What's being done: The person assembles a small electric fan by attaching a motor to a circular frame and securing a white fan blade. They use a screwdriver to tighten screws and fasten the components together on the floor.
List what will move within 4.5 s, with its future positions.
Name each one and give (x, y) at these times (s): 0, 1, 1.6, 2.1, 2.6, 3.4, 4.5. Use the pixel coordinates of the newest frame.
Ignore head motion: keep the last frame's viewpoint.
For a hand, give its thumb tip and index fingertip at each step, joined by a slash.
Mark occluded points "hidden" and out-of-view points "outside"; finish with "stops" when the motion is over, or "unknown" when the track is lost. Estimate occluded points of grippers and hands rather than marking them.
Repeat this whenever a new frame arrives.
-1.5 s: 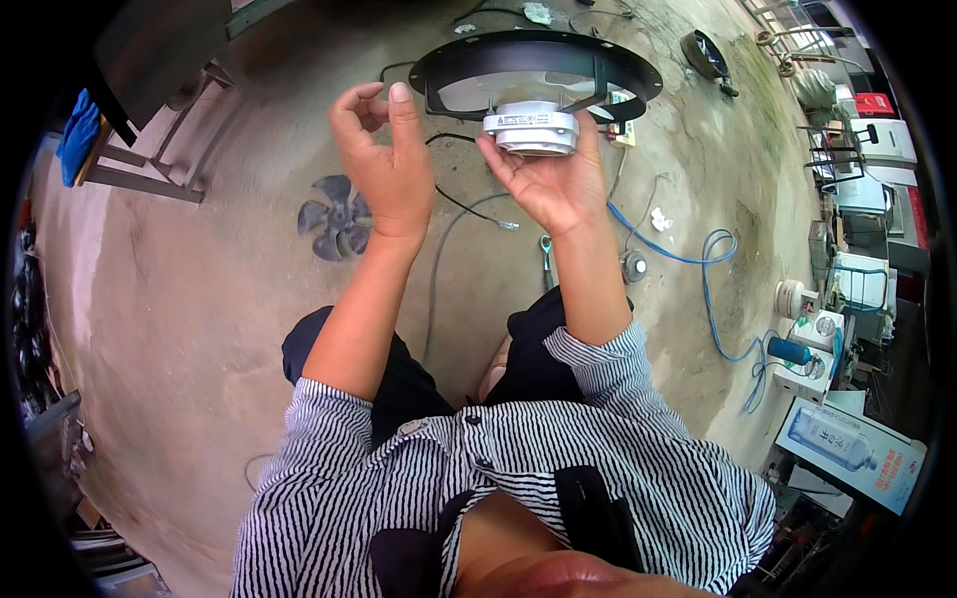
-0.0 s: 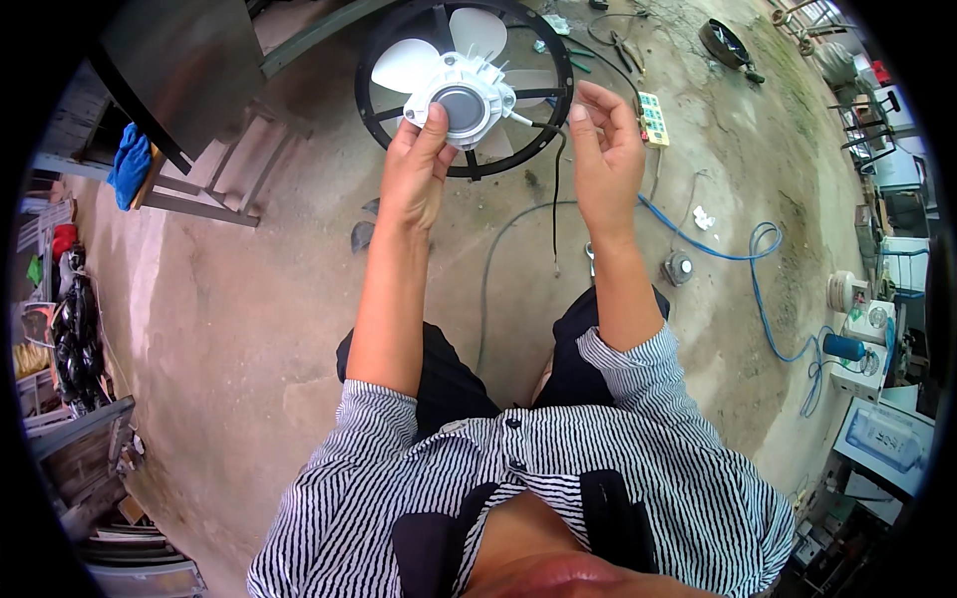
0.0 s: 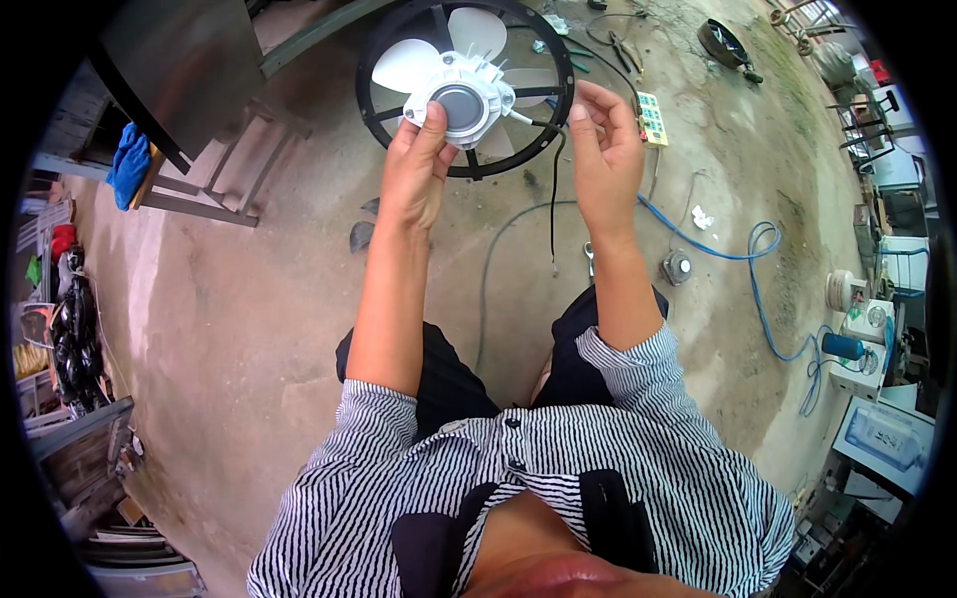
fan assembly with black ring frame, white blade and motor: (464, 87) (518, 99) (546, 92) (506, 99) (452, 118) (457, 120) (482, 69)
left hand: (429, 101)/(444, 92) (484, 132)/(487, 113) (494, 125)/(486, 142) (455, 110)/(503, 144) (402, 122)/(432, 130) (417, 120)/(438, 127) (392, 90)/(484, 85)
right hand: (577, 107)/(575, 91) (641, 89)/(611, 86) (652, 96)/(623, 100) (602, 106)/(582, 117) (521, 193)/(516, 190) (650, 230)/(640, 226) (518, 161)/(520, 127)

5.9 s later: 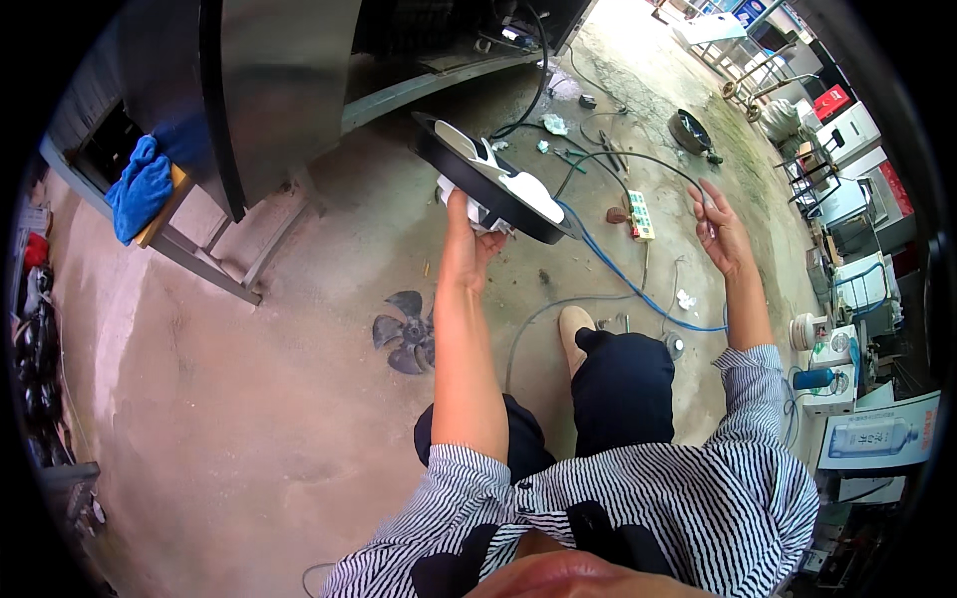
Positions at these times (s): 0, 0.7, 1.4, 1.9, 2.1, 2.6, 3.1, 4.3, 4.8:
fan assembly with black ring frame, white blade and motor: (490, 179) (513, 197) (488, 191) (489, 165) (483, 173) (475, 176) (473, 186) (477, 199) (477, 199)
left hand: (448, 182)/(486, 187) (463, 207)/(461, 216) (454, 205)/(453, 221) (464, 176)/(455, 190) (459, 187)/(453, 199) (443, 188)/(444, 189) (413, 204)/(424, 208) (465, 302)/(455, 303) (466, 311)/(460, 307)
right hand: (707, 205)/(700, 187) (573, 245)/(556, 250) (656, 183)/(646, 179) (646, 185)/(637, 182) (648, 194)/(640, 191) (644, 202)/(636, 197) (637, 217)/(632, 213) (489, 267)/(485, 259) (490, 267)/(488, 260)

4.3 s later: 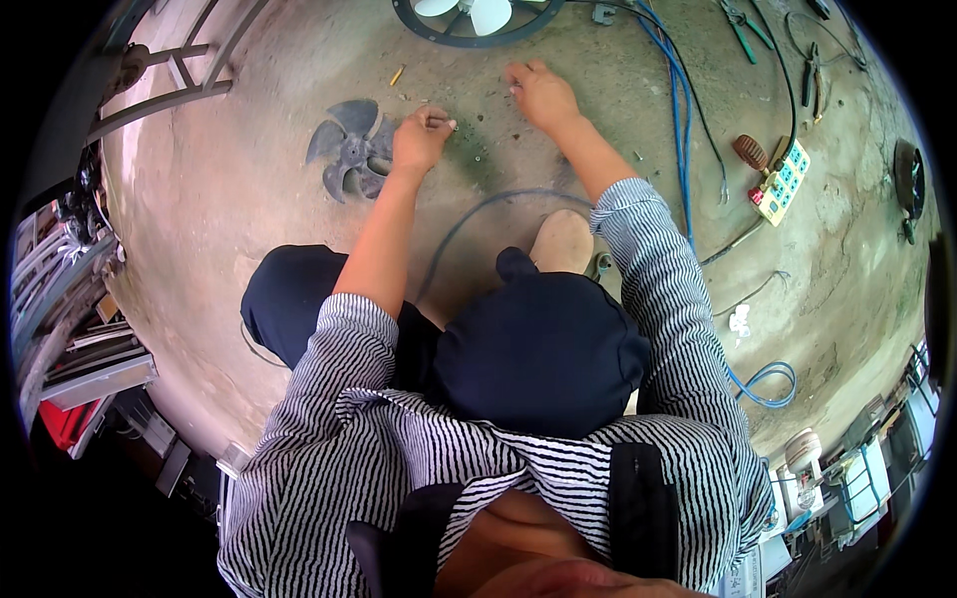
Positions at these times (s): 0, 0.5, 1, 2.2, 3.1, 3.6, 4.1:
ratchet wrench with dark handle: (601, 266) (601, 266) (601, 266) (601, 266) (601, 266) (598, 277) (607, 296)
handful of small metal screws and nuts: (450, 124) (451, 134) (427, 147) (518, 172) (541, 173) (487, 161) (423, 164)
left hand: (452, 125)/(443, 120) (453, 135)/(449, 127) (418, 129)/(429, 129) (523, 151)/(532, 158) (544, 148)/(559, 157) (502, 147)/(514, 149) (439, 150)/(454, 153)
right hand: (511, 93)/(512, 79) (510, 94)/(512, 83) (468, 139)/(470, 133) (648, 168)/(655, 167) (638, 184)/(643, 178) (575, 292)/(588, 291) (585, 306)/(596, 309)

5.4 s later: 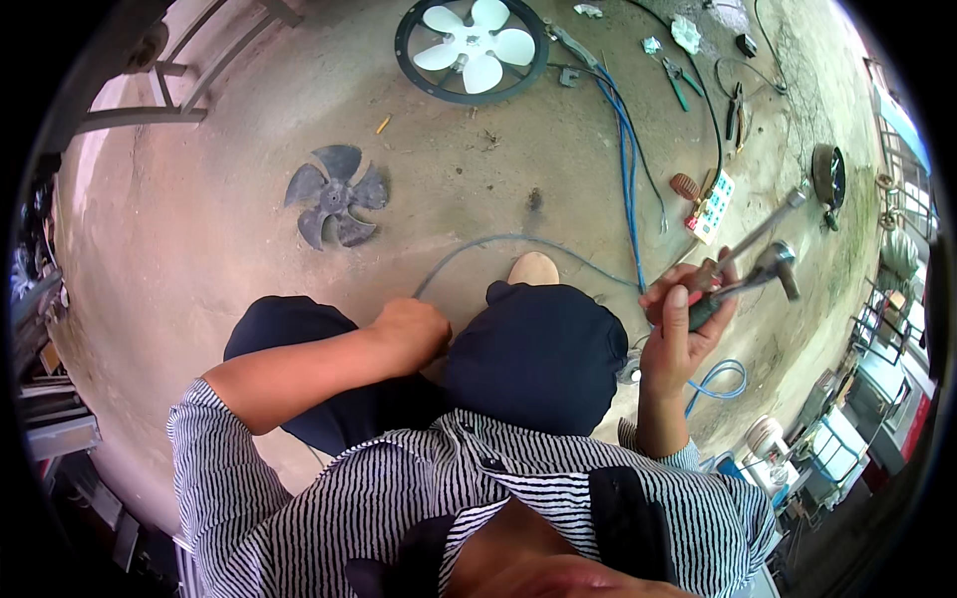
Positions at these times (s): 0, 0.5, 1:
ratchet wrench with dark handle: (736, 287) (465, 349) (540, 433)
red-handled socket screwdriver: (733, 254) (369, 312) (476, 418)
left hand: (438, 342)/(433, 341) (474, 473)/(476, 466) (460, 431)/(470, 419)
right hand: (678, 288)/(720, 254) (483, 377)/(464, 315) (540, 471)/(536, 421)

